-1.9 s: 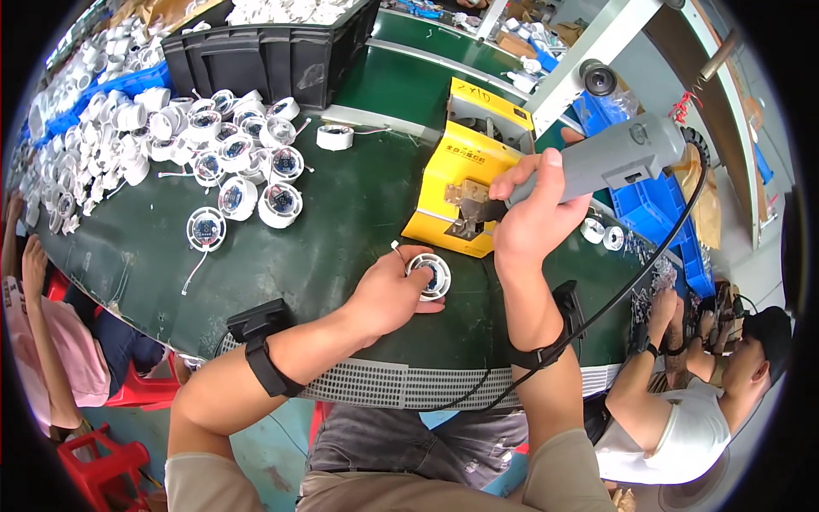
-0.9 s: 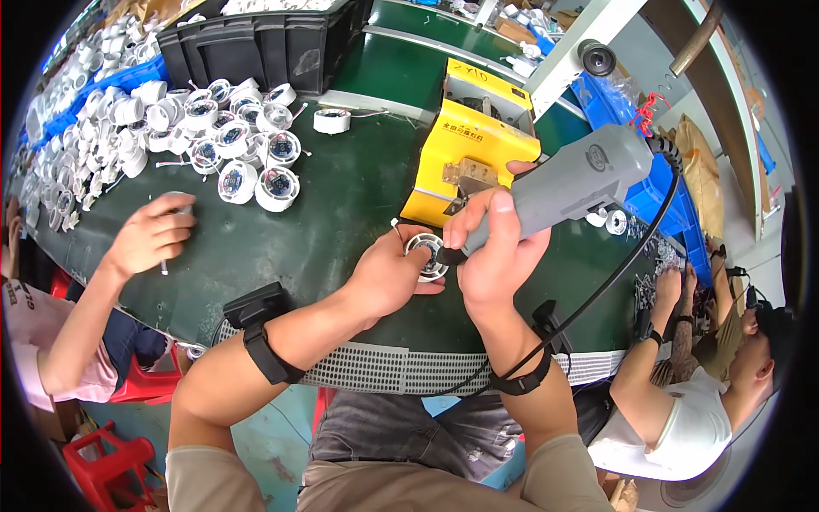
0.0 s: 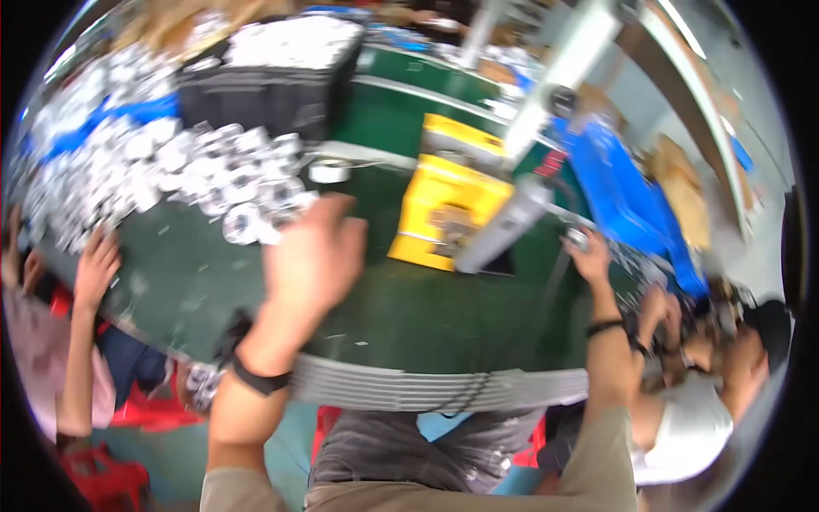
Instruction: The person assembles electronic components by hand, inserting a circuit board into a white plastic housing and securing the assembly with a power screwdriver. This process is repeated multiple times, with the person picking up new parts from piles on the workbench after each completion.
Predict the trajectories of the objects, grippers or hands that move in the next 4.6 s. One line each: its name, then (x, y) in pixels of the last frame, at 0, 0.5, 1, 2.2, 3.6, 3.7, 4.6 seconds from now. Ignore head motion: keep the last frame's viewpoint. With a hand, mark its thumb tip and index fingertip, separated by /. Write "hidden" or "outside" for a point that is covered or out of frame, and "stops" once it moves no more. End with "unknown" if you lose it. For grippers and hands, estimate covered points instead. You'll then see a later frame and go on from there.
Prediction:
gray power screwdriver: (504, 225) (504, 225) (504, 225) (504, 225) (504, 225) (504, 225) (477, 208)
white round housing with wired circuit board: (356, 248) (315, 218) stops
white round housing with wired circuit board: (577, 238) (547, 299) (450, 315) (424, 309) (444, 302) (444, 304) (438, 298)
left hand: (353, 223)/(343, 206) (461, 332)/(462, 312) (448, 291)/(466, 288) (426, 269)/(442, 292) (437, 285)/(459, 266) (439, 286)/(460, 264) (439, 298)/(446, 281)
right hand: (565, 242)/(581, 228) (532, 301)/(548, 283) (484, 283)/(482, 251) (437, 334)/(446, 331) (450, 309)/(458, 297) (449, 311)/(458, 299) (443, 237)/(469, 189)

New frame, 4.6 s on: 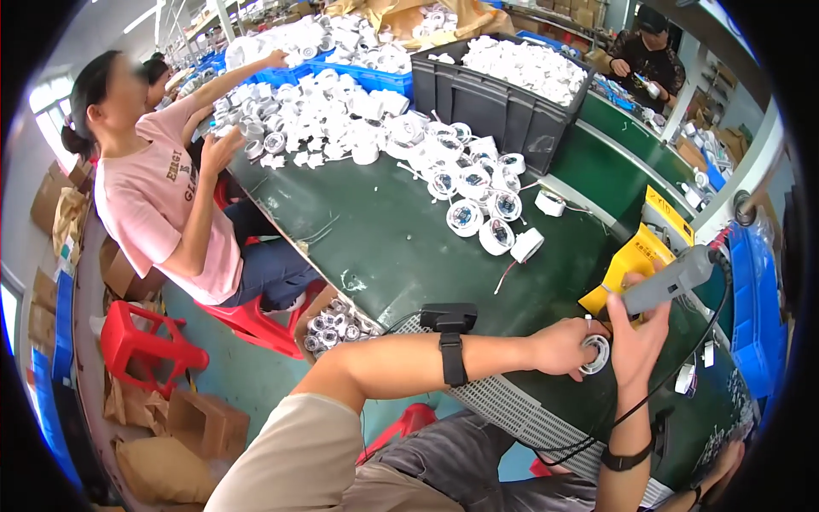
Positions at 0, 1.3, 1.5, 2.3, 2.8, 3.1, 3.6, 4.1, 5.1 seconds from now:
gray power screwdriver: (665, 284) (719, 294) (709, 315) (681, 317) (659, 273) stops
white round housing with wired circuit board: (592, 353) (578, 340) (578, 342) (588, 340) (552, 225) stops
white round housing with wired circuit board: (685, 379) (685, 379) (685, 379) (685, 379) (681, 375) (667, 373) (599, 348) stops
left hand: (594, 353)/(604, 341) (587, 333)/(590, 329) (587, 334)/(589, 332) (594, 336)/(599, 329) (544, 225)/(536, 188) (582, 360)/(571, 358) (609, 345)/(614, 337) (604, 354)/(616, 335) (605, 322)/(613, 336)
right hand: (623, 300)/(656, 266) (684, 281)/(693, 268) (665, 304)/(680, 284) (646, 314)/(656, 286) (675, 385)/(691, 369) (665, 384)/(678, 370) (629, 348)/(630, 332) (608, 364)/(612, 354) (608, 371)/(606, 376)

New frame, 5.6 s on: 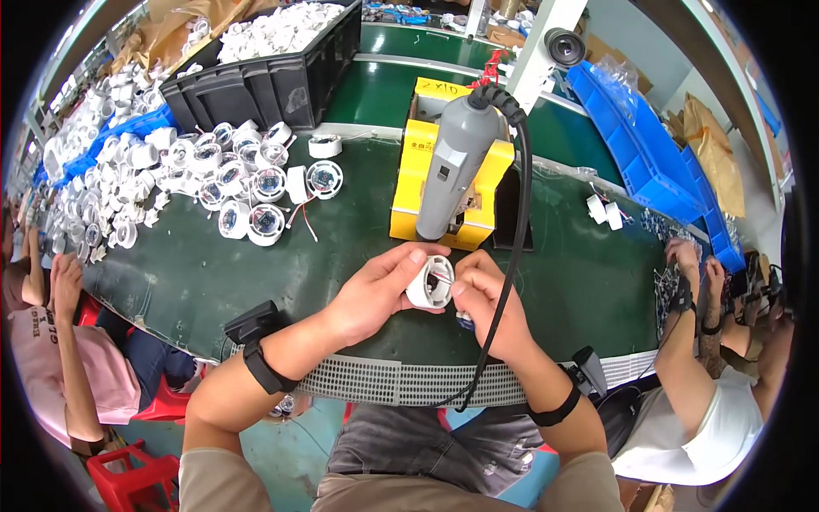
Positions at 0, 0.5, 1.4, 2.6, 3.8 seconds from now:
gray power screwdriver: (454, 164) (454, 164) (454, 164) (571, 146) (535, 192)
left hand: (417, 250)/(448, 255) (433, 280)/(451, 262) (437, 285)/(453, 240) (429, 270)/(437, 260) (425, 265)/(434, 259)
right hand: (454, 287)/(461, 307) (449, 292)/(459, 282) (467, 296)/(470, 275) (515, 136)/(537, 100) (477, 199)/(485, 170)

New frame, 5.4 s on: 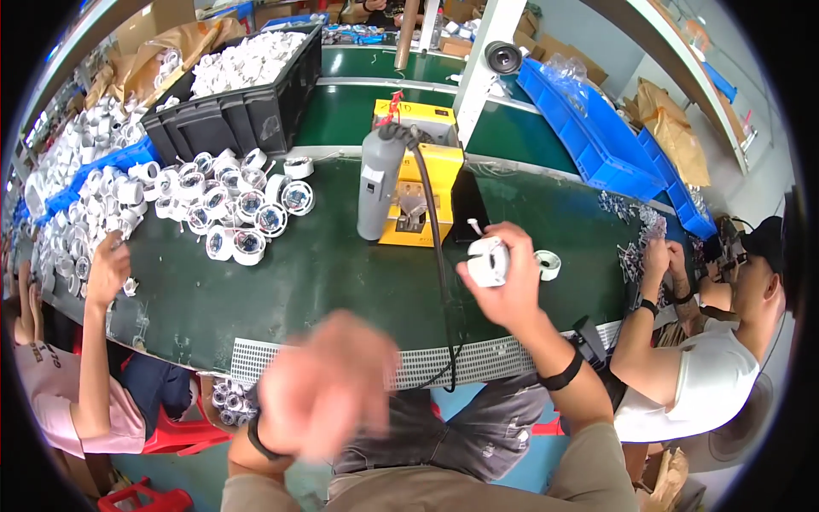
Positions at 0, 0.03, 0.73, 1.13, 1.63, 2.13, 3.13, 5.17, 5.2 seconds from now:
gray power screwdriver: (379, 182) (379, 182) (379, 182) (379, 182) (379, 182) (379, 182) (414, 173) (463, 196) (458, 199)
white round housing with wired circuit board: (488, 261) (481, 263) (395, 282) (394, 279) (399, 279) (406, 276) (399, 284) (389, 278) (387, 280)
left hand: (358, 354)/(378, 357) (376, 324)/(388, 312) (411, 316)/(409, 266) (383, 248)/(417, 256) (395, 258)/(417, 251) (406, 271)/(422, 242) (407, 281)/(409, 265) (393, 271)/(403, 266) (388, 272)/(398, 267)
right hand: (471, 262)/(501, 228) (459, 268)/(489, 229) (430, 271)/(419, 273) (427, 291)/(435, 298) (422, 283)/(432, 262) (430, 284)/(421, 270) (395, 217)/(423, 167) (415, 222)/(424, 195) (411, 225)/(420, 196)

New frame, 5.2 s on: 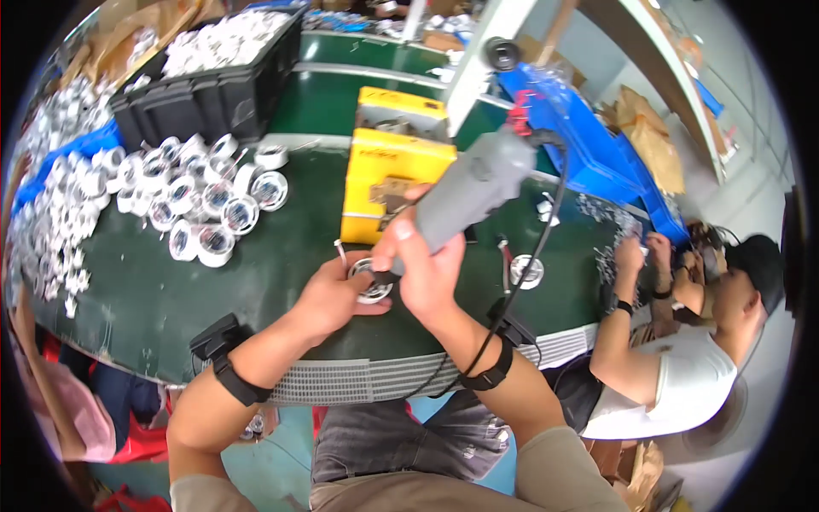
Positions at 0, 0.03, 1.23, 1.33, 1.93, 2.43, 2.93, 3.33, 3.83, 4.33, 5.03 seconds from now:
gray power screwdriver: (463, 197) (457, 200) (410, 167) (410, 167) (410, 167) (410, 167) (410, 167) (410, 167) (529, 151) (510, 129) (508, 132)
white round housing with wired circuit board: (526, 271) (526, 271) (388, 284) (382, 277) (389, 279) (393, 274) (401, 281) (392, 285) (383, 282) stops
left hand: (373, 272)/(383, 266) (368, 273)/(377, 267) (390, 305)/(400, 254) (381, 293)/(394, 248) (369, 253)/(395, 248) (375, 264)/(396, 246) (393, 287)/(407, 242) (398, 287)/(397, 260) (386, 277)/(379, 265) (381, 274)/(386, 262) (380, 273)/(387, 263)
right hand: (408, 223)/(416, 192) (403, 226)/(412, 193) (414, 262)/(406, 259) (419, 259)/(414, 261) (406, 287)/(417, 288) (425, 281)/(426, 265) (409, 280)/(416, 261) (404, 272)/(408, 256) (455, 151)/(485, 117) (444, 134)/(462, 116) (445, 132)/(461, 114)

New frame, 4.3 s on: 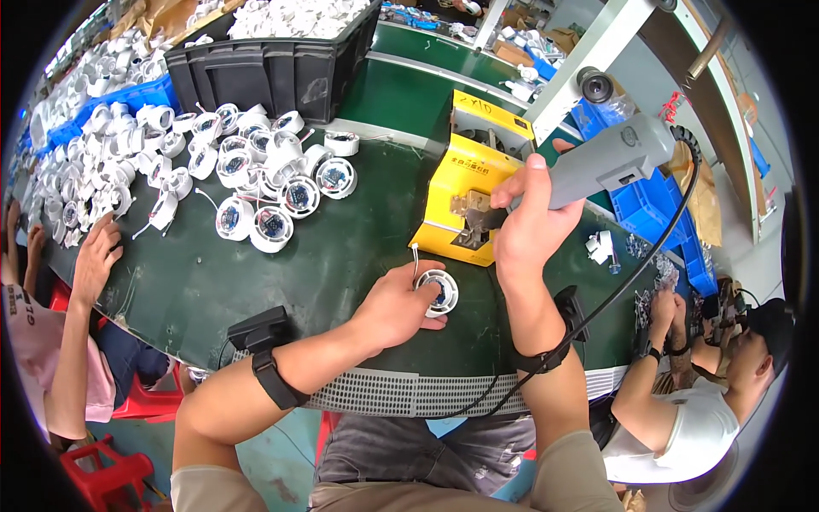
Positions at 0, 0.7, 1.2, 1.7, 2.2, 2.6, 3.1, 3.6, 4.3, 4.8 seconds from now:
gray power screwdriver: (594, 165) (592, 168) (586, 207) (563, 222) (526, 224) (488, 183) stops
white round housing with wired circuit board: (436, 292) (436, 291) (435, 287) (431, 289) (401, 263) (325, 257) (215, 247) stops
white round housing with wired circuit board: (599, 248) (599, 248) (599, 248) (599, 248) (599, 248) (586, 251) (469, 327) (444, 304) (426, 300) (433, 298)
left hand: (438, 286)/(442, 273) (437, 285)/(442, 275) (435, 281)/(441, 267) (433, 280)/(440, 271) (397, 261)/(401, 237) (301, 187)/(272, 146) (469, 339)/(478, 296) (450, 322)/(454, 282) (422, 247)/(447, 283) (429, 255)/(452, 272)
right hand: (535, 159)/(551, 143) (537, 158)/(551, 141) (524, 206)/(538, 180) (495, 230)/(508, 198) (501, 261)/(499, 208) (571, 259)/(587, 244) (436, 344)/(478, 300) (475, 307)/(461, 300) (448, 318)/(462, 319) (449, 305)/(457, 301)

